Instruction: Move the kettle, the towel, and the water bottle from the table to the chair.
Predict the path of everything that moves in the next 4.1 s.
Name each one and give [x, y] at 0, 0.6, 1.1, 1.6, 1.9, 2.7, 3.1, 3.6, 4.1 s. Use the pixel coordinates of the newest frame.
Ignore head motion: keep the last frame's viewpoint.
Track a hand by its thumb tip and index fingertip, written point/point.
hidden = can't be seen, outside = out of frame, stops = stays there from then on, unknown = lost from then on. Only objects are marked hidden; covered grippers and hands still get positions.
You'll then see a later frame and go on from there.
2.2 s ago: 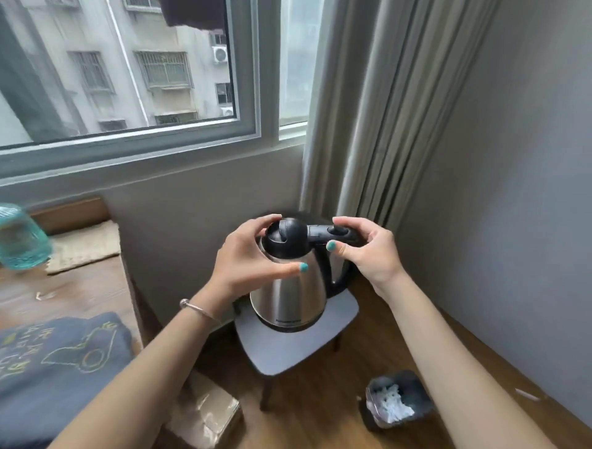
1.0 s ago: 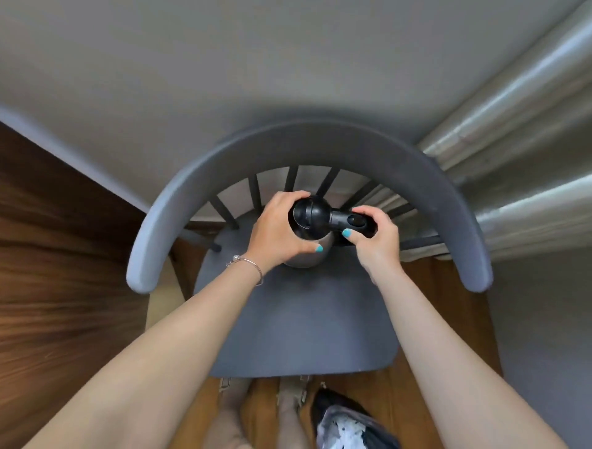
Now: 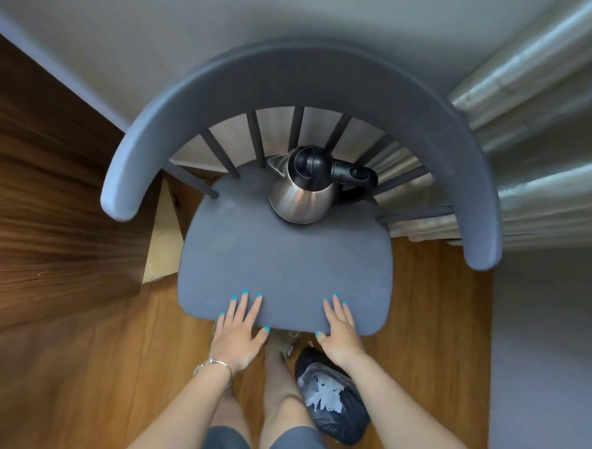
left hand: [266, 324]/[255, 292] [227, 407]/[234, 411] outside unknown
right hand: [319, 330]/[327, 298] [281, 373]/[282, 348] outside unknown

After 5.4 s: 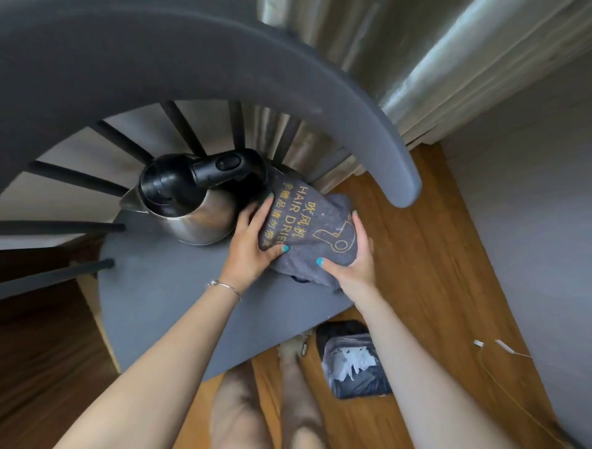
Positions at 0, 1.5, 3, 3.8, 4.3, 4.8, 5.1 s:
gray cloth hair dryer bag: [310, 230] [301, 264] stops
left hand: [285, 248]/[268, 195] [224, 403]/[210, 385] unknown
right hand: [319, 262]/[350, 213] [318, 384]/[317, 345] unknown

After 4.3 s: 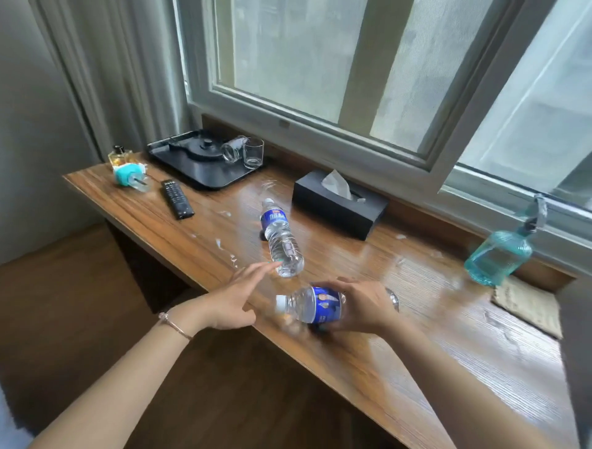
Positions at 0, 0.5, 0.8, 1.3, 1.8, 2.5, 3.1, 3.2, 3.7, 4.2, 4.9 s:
water bottle with blue label: [333, 305] [368, 243] [363, 246] [364, 247] [367, 248] [397, 290] outside outside outside outside outside
water bottle with blue label: [280, 237] [280, 237] [281, 238] [280, 238] [298, 229] [344, 267] outside outside outside outside outside
left hand: [250, 313]/[283, 263] [292, 268]/[303, 218] [300, 225]/[272, 210] [296, 233]/[274, 202] [318, 242]/[291, 195] [362, 275]/[342, 224] outside outside outside outside outside
right hand: [316, 325]/[313, 276] [346, 240]/[381, 214] [336, 260]/[371, 226] [338, 260]/[372, 227] [340, 258]/[373, 230] [369, 288]/[406, 272] outside outside outside outside outside

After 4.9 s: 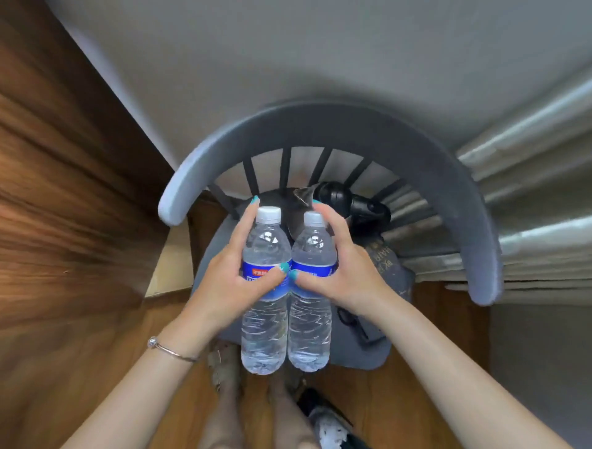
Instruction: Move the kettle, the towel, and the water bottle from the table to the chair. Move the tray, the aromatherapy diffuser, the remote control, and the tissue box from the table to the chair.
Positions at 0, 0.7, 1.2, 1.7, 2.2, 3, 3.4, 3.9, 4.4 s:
water bottle with blue label: [312, 292] [286, 188] [277, 198] [280, 204] [280, 204] [280, 204] [280, 204] hidden hidden
water bottle with blue label: [265, 291] [251, 191] [251, 203] [250, 218] [250, 218] [250, 218] [250, 218] hidden hidden
left hand: [281, 272]/[260, 200] [265, 204]/[244, 158] [262, 217]/[247, 176] [257, 235]/[222, 199] [246, 355]/[242, 310] outside outside outside unknown
right hand: [291, 277]/[311, 201] [274, 193]/[295, 145] [272, 214]/[277, 171] [279, 224]/[286, 170] [299, 349]/[279, 318] outside/[158, 438] outside outside unknown

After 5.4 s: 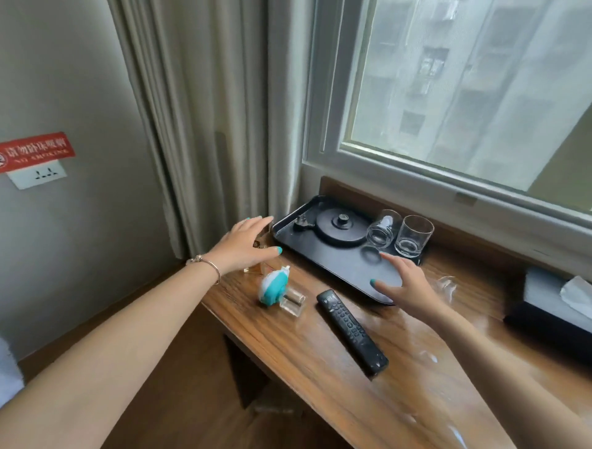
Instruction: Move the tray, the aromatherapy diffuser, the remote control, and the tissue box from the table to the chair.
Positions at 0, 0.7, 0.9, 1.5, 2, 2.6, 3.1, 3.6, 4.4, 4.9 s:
black tray with kettle base and glasses: [350, 246] [341, 253] [343, 254] [343, 237] [379, 256] outside hidden hidden hidden hidden
left hand: [278, 250]/[272, 216] [307, 225]/[308, 203] [311, 224]/[315, 198] [310, 202]/[327, 175] [340, 211]/[377, 180] [523, 410]/outside unknown
right hand: [372, 283]/[380, 256] [375, 261]/[421, 242] [374, 265]/[428, 237] [381, 259]/[444, 227] [427, 301]/[526, 262] unknown

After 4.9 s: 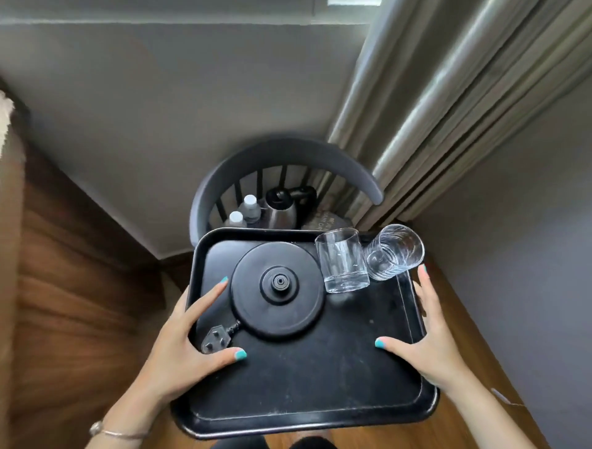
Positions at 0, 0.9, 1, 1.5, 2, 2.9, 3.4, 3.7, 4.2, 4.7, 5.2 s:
black tray with kettle base and glasses: [303, 333] [271, 310] [267, 308] [262, 296] [261, 292] [261, 298] [261, 298] [261, 298] [261, 298] [261, 298] hidden
left hand: [245, 361]/[231, 281] [244, 344]/[224, 305] [240, 340]/[222, 302] [238, 322]/[214, 288] [236, 318]/[207, 284] [263, 403]/[223, 390] outside outside outside outside unknown
right hand: [373, 348]/[412, 268] [310, 317]/[319, 271] [305, 313]/[314, 270] [299, 301]/[307, 258] [296, 295]/[306, 253] [327, 355]/[327, 343] [288, 393]/[287, 383] [285, 415]/[284, 402] outside outside unknown

